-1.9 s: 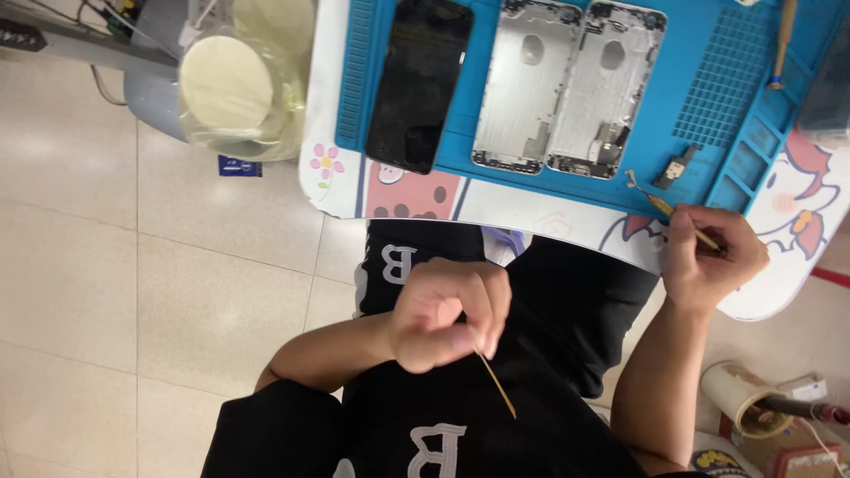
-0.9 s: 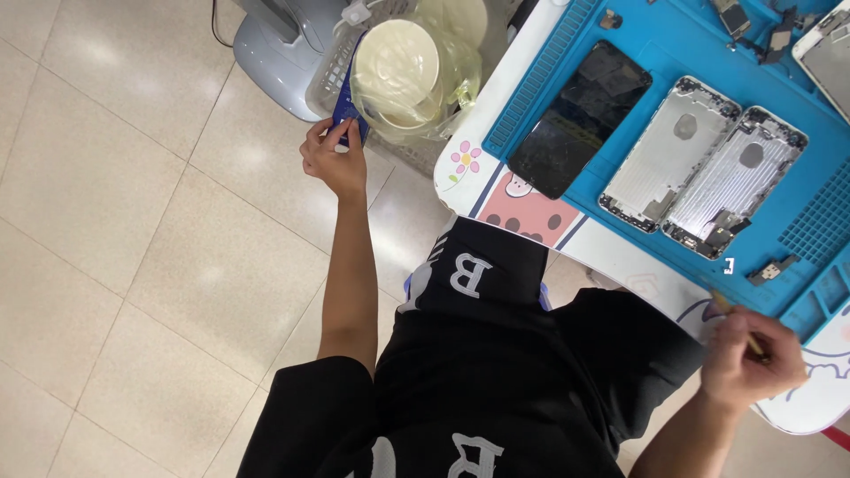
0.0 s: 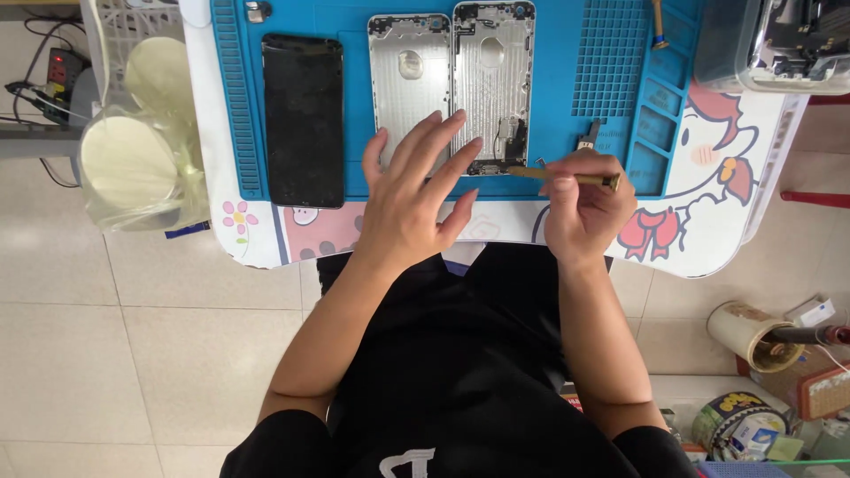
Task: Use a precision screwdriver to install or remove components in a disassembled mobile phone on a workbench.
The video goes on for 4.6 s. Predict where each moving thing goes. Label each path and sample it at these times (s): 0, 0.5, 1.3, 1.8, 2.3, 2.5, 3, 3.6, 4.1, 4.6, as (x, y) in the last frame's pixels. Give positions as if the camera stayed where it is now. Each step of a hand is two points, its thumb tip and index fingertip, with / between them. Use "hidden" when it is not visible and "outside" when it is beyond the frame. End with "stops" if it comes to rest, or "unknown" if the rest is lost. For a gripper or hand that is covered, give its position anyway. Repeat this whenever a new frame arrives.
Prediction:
gold precision screwdriver: (560, 175) (599, 170) (592, 189) (597, 184) (599, 183) (596, 182) (602, 181) (614, 179) (597, 183) (619, 185)
left hand: (470, 195)/(477, 145) (471, 188)/(482, 148) (459, 177)/(467, 160) (462, 177)/(468, 159) (483, 183)/(488, 170) (518, 179)/(529, 162) (531, 178)/(532, 176) (530, 169)/(530, 167) (536, 191)/(538, 166) (532, 186)/(529, 176)
right hand: (553, 168)/(558, 169) (629, 172)/(596, 167) (609, 182)/(591, 184) (614, 176)/(591, 184) (623, 175)/(601, 179) (616, 173)/(597, 180) (620, 173)/(600, 181) (640, 175)/(614, 179) (621, 175)/(599, 176) (656, 183)/(623, 182)

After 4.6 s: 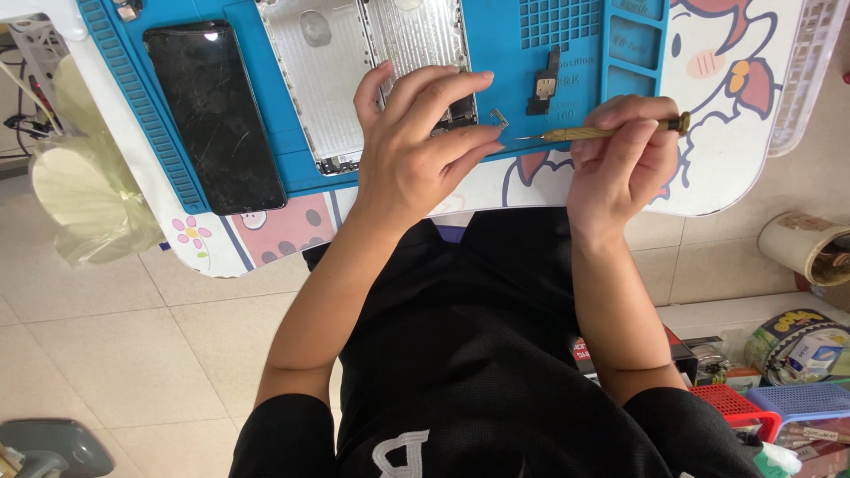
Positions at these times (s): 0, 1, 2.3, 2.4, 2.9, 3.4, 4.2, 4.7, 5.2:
gold precision screwdriver: (606, 130) (602, 135) (593, 130) (588, 134) (523, 140) (505, 133) (509, 139) (503, 143) (458, 156)
left hand: (501, 152)/(494, 142) (490, 188)/(481, 165) (479, 190)/(473, 164) (461, 173)/(455, 140) (432, 169)/(423, 120) (429, 162)/(426, 121) (430, 165)/(429, 123) (427, 166)/(425, 120) (424, 168)/(422, 122)
right hand: (649, 119)/(611, 125) (639, 129)/(606, 135) (626, 122)/(596, 130) (621, 122)/(594, 127) (528, 137)/(523, 127) (501, 133)/(500, 127) (498, 135)/(500, 133) (501, 130)/(500, 134) (441, 157)/(442, 137)

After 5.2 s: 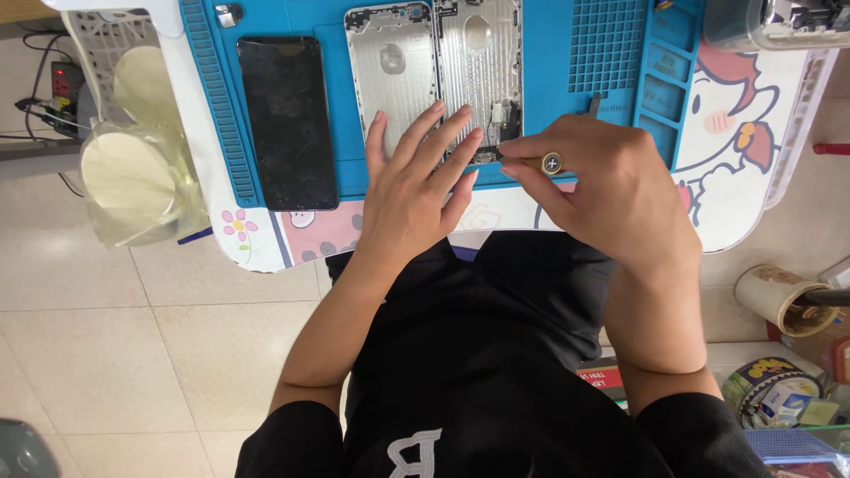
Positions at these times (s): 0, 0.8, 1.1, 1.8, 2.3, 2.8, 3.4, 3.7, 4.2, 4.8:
gold precision screwdriver: (527, 162) (520, 166) (517, 167) (520, 167) (521, 164) (525, 169) (525, 164) (549, 163) stops
empty silver phone housing: (394, 90) (394, 90) (394, 90) (394, 90) (393, 86) (370, 78) stops
left hand: (472, 177)/(478, 134) (472, 180)/(479, 137) (471, 180)/(477, 139) (472, 182)/(475, 140) (455, 175)/(452, 118) (469, 175)/(465, 132) (474, 174)/(465, 137) (472, 171)/(462, 137) (481, 181)/(478, 171) (444, 177)/(430, 182)
right hand: (510, 162)/(514, 145) (498, 157)/(504, 152) (515, 177)/(515, 147) (494, 189)/(501, 126) (511, 171)/(516, 133) (523, 174)/(510, 126) (511, 174)/(508, 128) (533, 171)/(536, 132) (522, 177)/(535, 124) (536, 154)/(538, 141)

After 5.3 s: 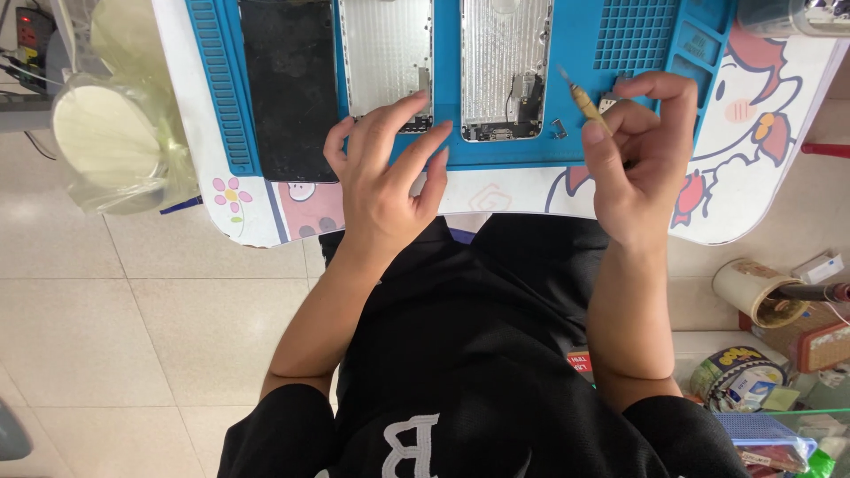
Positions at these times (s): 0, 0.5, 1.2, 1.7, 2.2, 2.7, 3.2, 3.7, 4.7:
gold precision screwdriver: (594, 116) (571, 145) (557, 145) (542, 152) (538, 137) (539, 138) (539, 134) (550, 130) (549, 134)
left hand: (447, 154)/(449, 135) (465, 172)/(473, 133) (481, 166)/(486, 110) (486, 163)/(494, 110) stops
right hand: (593, 123)/(623, 95) (568, 136)/(559, 132) (533, 134)/(539, 136) (513, 150)/(519, 141) (512, 147)/(523, 139) (514, 135)/(530, 131) (518, 135)/(545, 129) stops

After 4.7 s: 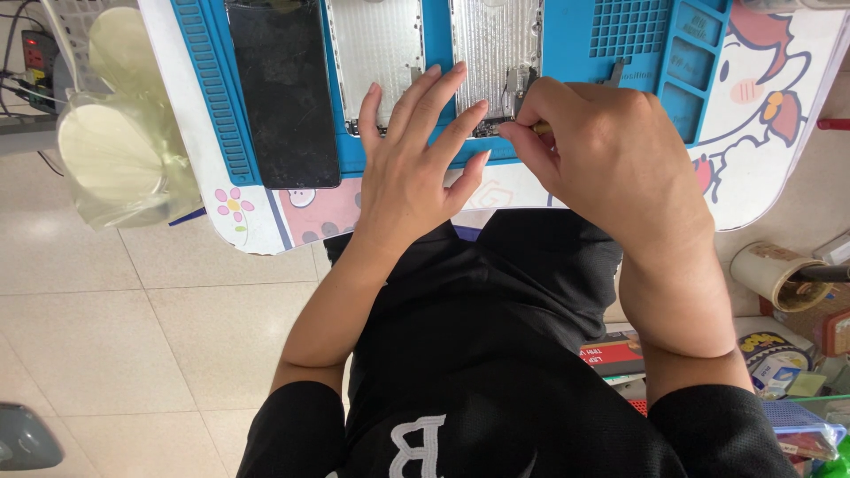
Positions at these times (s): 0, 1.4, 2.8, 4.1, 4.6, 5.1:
gold precision screwdriver: (539, 127) (562, 147) hidden hidden hidden hidden
right hand: (502, 133)/(540, 126) (522, 130)/(528, 133) (492, 149)/(534, 149) (499, 164)/(525, 139) (526, 142)/(512, 125) (513, 128)/(530, 116)

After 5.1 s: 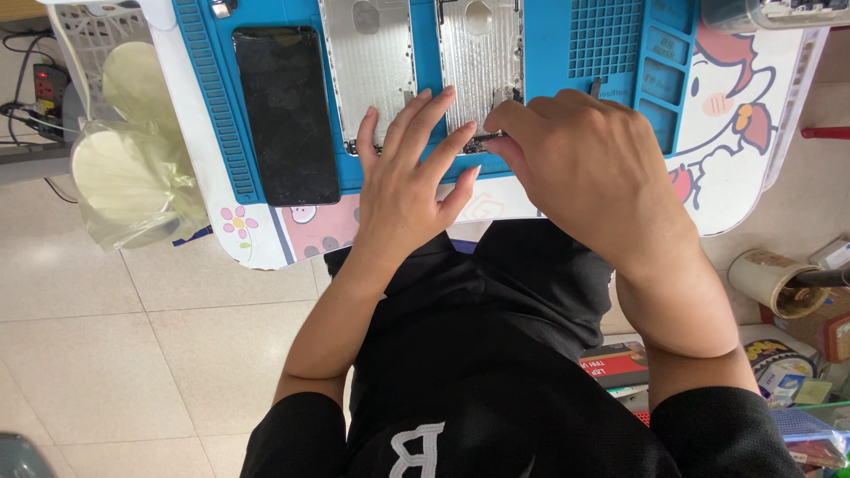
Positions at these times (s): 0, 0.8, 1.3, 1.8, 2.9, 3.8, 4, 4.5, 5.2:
gold precision screwdriver: hidden (507, 141) (552, 149) (548, 153) (545, 172) (545, 151) (546, 124) (543, 139) (532, 146)
left hand: (475, 173)/(472, 135) (473, 171)/(469, 136) (479, 175)/(475, 139) (475, 170)/(466, 166) (445, 174)/(440, 161) (448, 175)/(444, 124) (464, 185)/(452, 125) (476, 177)/(459, 117) (478, 175)/(462, 117)
right hand: (496, 141)/(511, 130) (492, 149)/(481, 131) (550, 136)/(553, 126) (544, 142)/(549, 132) (551, 165)/(558, 166) (556, 147)/(583, 128) (558, 119)/(607, 89) (549, 135)/(573, 107) (521, 140)/(537, 128)

